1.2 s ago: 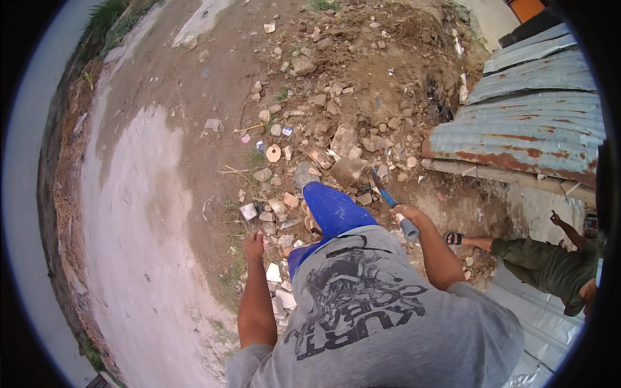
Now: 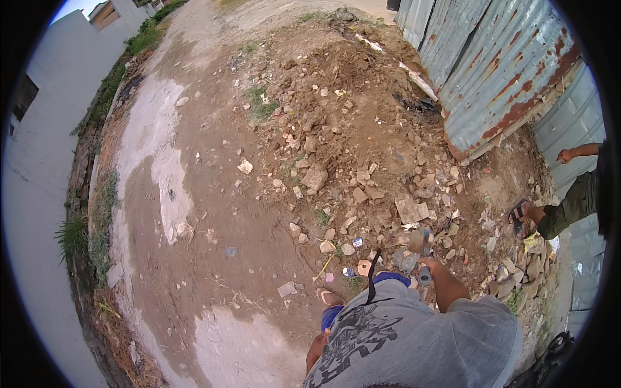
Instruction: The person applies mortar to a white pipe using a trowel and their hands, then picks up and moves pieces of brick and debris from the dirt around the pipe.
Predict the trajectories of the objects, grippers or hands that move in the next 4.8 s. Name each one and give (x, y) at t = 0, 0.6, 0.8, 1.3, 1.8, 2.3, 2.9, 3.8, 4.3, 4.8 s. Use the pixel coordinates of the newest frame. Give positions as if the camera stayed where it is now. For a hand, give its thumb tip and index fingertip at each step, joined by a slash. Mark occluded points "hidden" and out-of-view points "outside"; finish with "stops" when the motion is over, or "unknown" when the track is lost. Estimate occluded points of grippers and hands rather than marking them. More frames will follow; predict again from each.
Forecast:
shovel with blue shaft and grey grip: (426, 248) (368, 250) (339, 226) (280, 156) (271, 151) (273, 117) (305, 42) (319, 29) (327, 25) (321, 36)
left hand: (325, 331)/(330, 331) (265, 290)/(265, 297) (235, 264)/(235, 273) (202, 226)/(205, 230) (198, 136)/(198, 140) (202, 110)/(203, 114) (232, 73)/(232, 77) (276, 34)/(275, 38) (265, 40)/(266, 43) (288, 11)/(287, 14)
right hand: (416, 260)/(417, 263) (369, 244)/(369, 249) (337, 221)/(338, 224) (280, 168)/(280, 171) (270, 153)/(269, 155) (276, 114)/(274, 117) (304, 42)/(304, 45) (309, 30)/(309, 30) (328, 24)/(327, 25) (325, 36)/(323, 35)

